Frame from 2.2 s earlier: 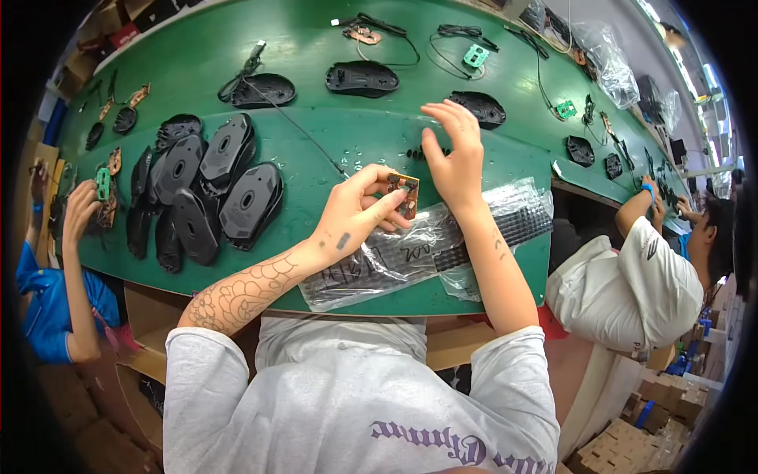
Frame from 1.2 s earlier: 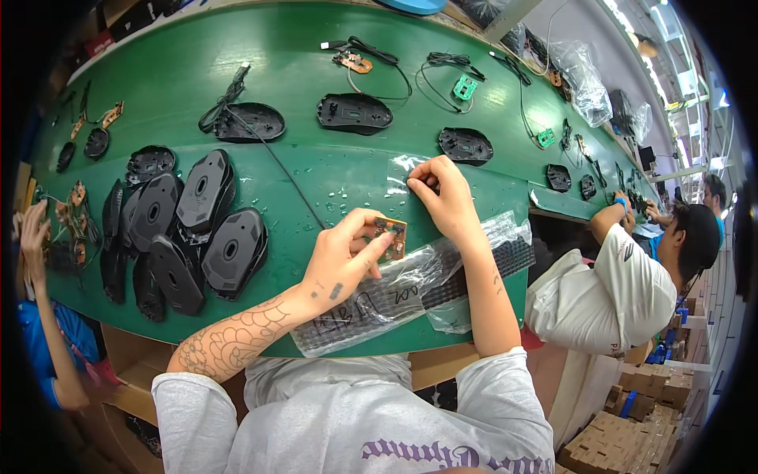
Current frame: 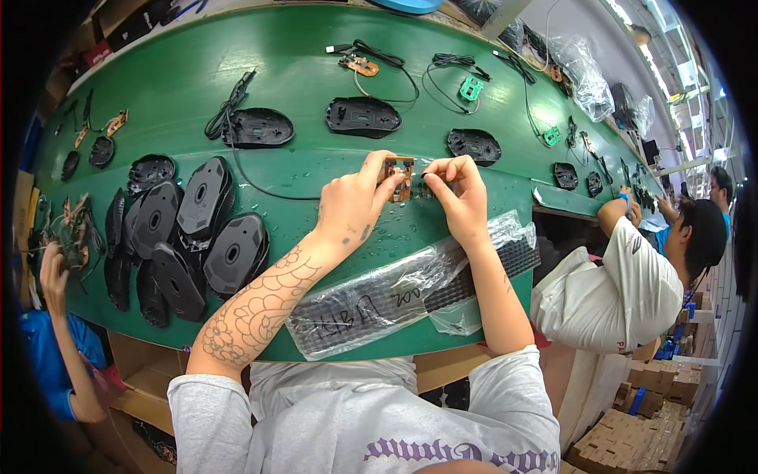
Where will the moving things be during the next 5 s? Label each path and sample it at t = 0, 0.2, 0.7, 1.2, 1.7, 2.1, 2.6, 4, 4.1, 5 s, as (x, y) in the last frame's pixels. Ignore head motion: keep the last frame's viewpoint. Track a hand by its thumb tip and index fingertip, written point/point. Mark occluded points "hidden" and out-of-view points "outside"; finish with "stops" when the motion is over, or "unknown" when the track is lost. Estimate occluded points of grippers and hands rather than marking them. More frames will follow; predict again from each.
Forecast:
orange mouse circuit board with USB cable: (399, 178) (400, 179) (403, 177) (405, 178) (411, 179) (410, 191) (409, 189) stops
left hand: (396, 182)/(384, 160) (397, 181)/(387, 159) (397, 184)/(392, 159) (396, 186)/(394, 159) (389, 179)/(392, 159) (388, 188)/(387, 180) (393, 190)/(392, 183) (393, 189)/(393, 185) (393, 188)/(394, 183) (387, 183)/(387, 178)
right hand: (426, 185)/(442, 186) (425, 184)/(445, 188) (422, 183)/(444, 189) (420, 177)/(425, 171) (427, 178)/(418, 165) (428, 185)/(414, 180) stops

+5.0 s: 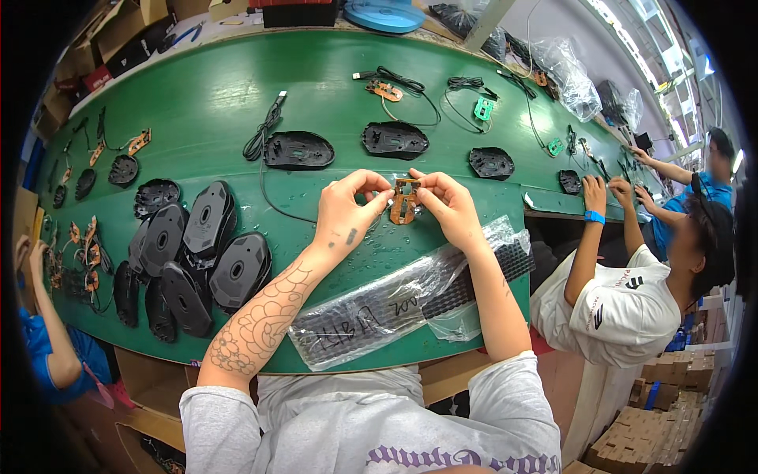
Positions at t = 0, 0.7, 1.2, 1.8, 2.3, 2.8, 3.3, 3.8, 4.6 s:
orange mouse circuit board with USB cable: (404, 201) (403, 203) outside (307, 100) (331, 101) stops
orange and green mouse circuit board with USB cable: (139, 142) (139, 142) (139, 142) (139, 142) (139, 142) (156, 129) (457, 167) (416, 214) (412, 213)
left hand: (386, 198)/(386, 193) (386, 198)/(390, 190) outside (299, 85)/(303, 87) (226, 98)/(227, 94) (164, 139)/(158, 130) (319, 120)/(307, 106) (370, 207)/(369, 192) (374, 215)/(378, 200)
right hand: (420, 195)/(416, 193) (417, 199)/(414, 191) (398, 212)/(393, 196) (395, 209)/(389, 191) (402, 210)/(397, 197) (403, 213)/(399, 201) (403, 212)/(406, 202) (405, 205)/(425, 191) (404, 204)/(428, 189)

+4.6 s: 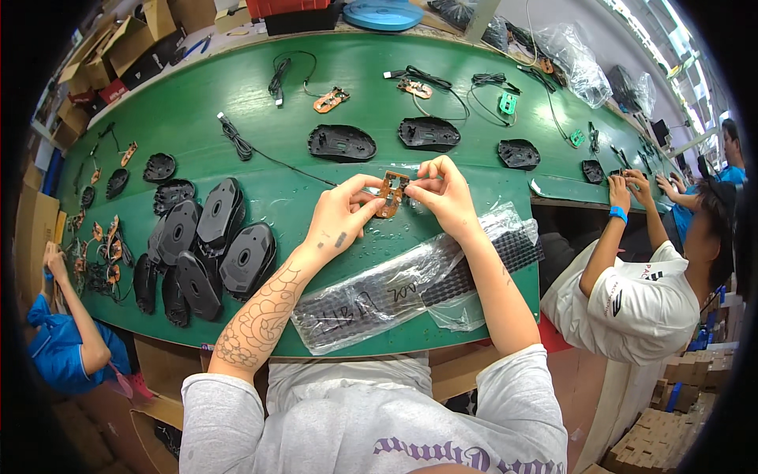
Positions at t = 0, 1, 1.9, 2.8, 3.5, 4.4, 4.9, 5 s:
orange and green mouse circuit board with USB cable: (392, 194) (403, 177) (396, 189) (392, 193) (391, 194) (255, 114) (220, 96) (224, 100)
left hand: (378, 206)/(381, 192) (367, 200)/(365, 196) (372, 198)/(373, 190) (378, 185)/(372, 181) (378, 182)/(383, 173) outside (220, 108)/(218, 99) (209, 104)/(201, 92)
right hand: (409, 195)/(431, 179) (422, 181)/(440, 177) (413, 189)/(429, 182) (411, 193)/(427, 184) (411, 195)/(428, 185) (404, 201)/(401, 189) (414, 200)/(411, 193) (408, 200)/(406, 194)

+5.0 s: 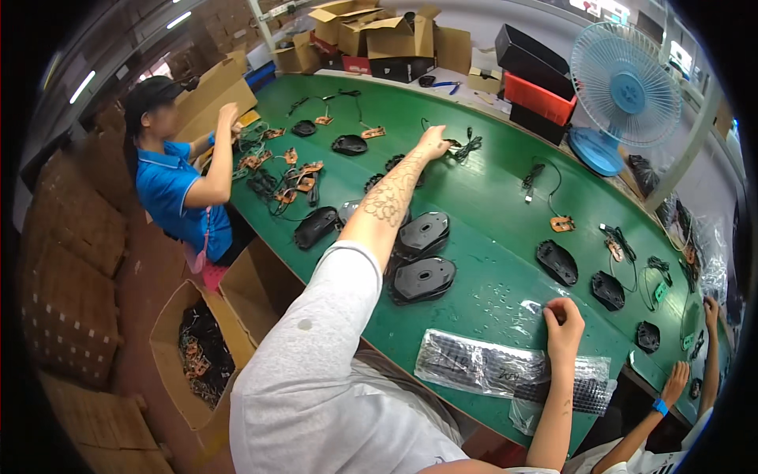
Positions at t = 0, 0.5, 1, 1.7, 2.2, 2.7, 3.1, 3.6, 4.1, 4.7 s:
orange mouse circuit board with USB cable: (373, 132) (373, 132) (373, 132) (373, 132) (383, 137) (390, 140) (452, 124) (529, 296) (532, 302) (531, 303)
left hand: (436, 142)/(433, 127) (501, 205)/(527, 186) (342, 396)/(361, 411) (407, 184)/(419, 188) (391, 139)/(389, 131) (389, 143)/(381, 142) (449, 127)/(453, 134) (524, 296)/(525, 298) (523, 304)/(526, 304) (523, 305)/(527, 306)
right hand: (544, 315)/(546, 310) (542, 319)/(546, 315) (542, 325)/(546, 311) (543, 332)/(546, 324) (543, 321)/(546, 315) (541, 322)/(545, 316) (545, 316)/(548, 315) (538, 319)/(549, 320) (544, 312)/(559, 314) (542, 310)/(558, 314)

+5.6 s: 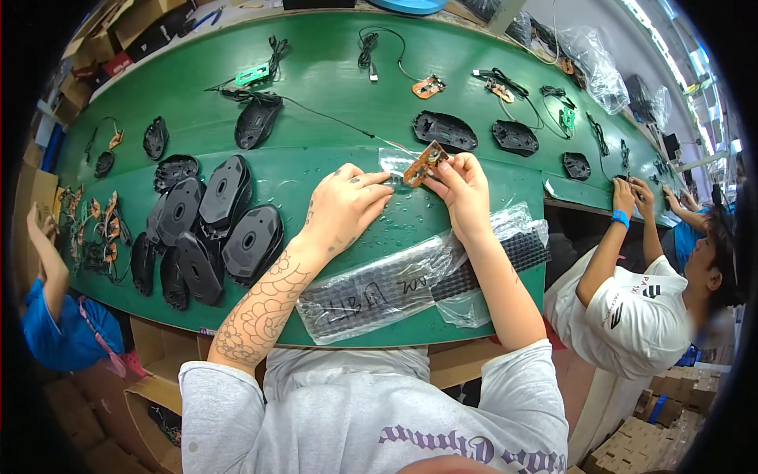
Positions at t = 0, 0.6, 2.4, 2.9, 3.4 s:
orange mouse circuit board with USB cable: (424, 165) (414, 172) (397, 185) stops
left hand: (381, 201)/(388, 190) (383, 188)/(384, 181) (380, 185)/(380, 172) stops
right hand: (439, 168)/(451, 169) (434, 168)/(443, 168) (418, 180)/(434, 175) stops

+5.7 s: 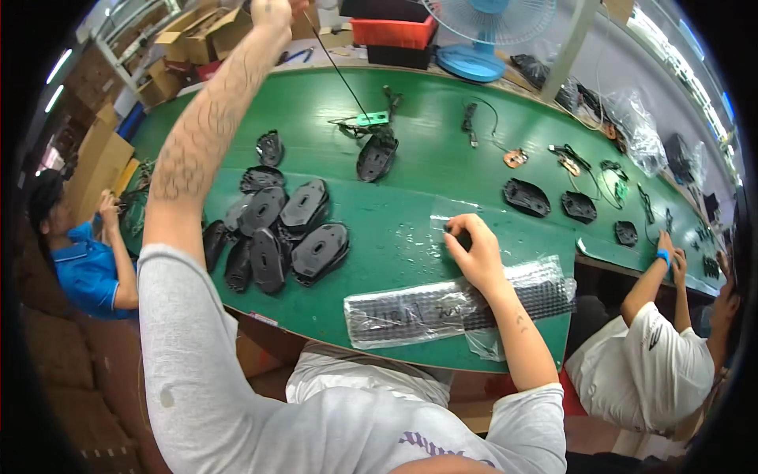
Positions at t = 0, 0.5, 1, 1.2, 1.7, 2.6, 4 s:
orange mouse circuit board with USB cable: (298, 7) (320, 50) (321, 114) (332, 114) stops
left hand: outside (313, 34)/(316, 31) (319, 108)/(322, 107) (331, 107)/(331, 106) (431, 205)/(457, 199) (497, 443)/(508, 452) (444, 248)/(457, 229)
right hand: (450, 241)/(454, 233) (467, 245)/(472, 240) (467, 244)/(472, 241) (468, 242)/(474, 239) (470, 254)/(471, 244) (453, 262)/(447, 246) (471, 261)/(472, 248)

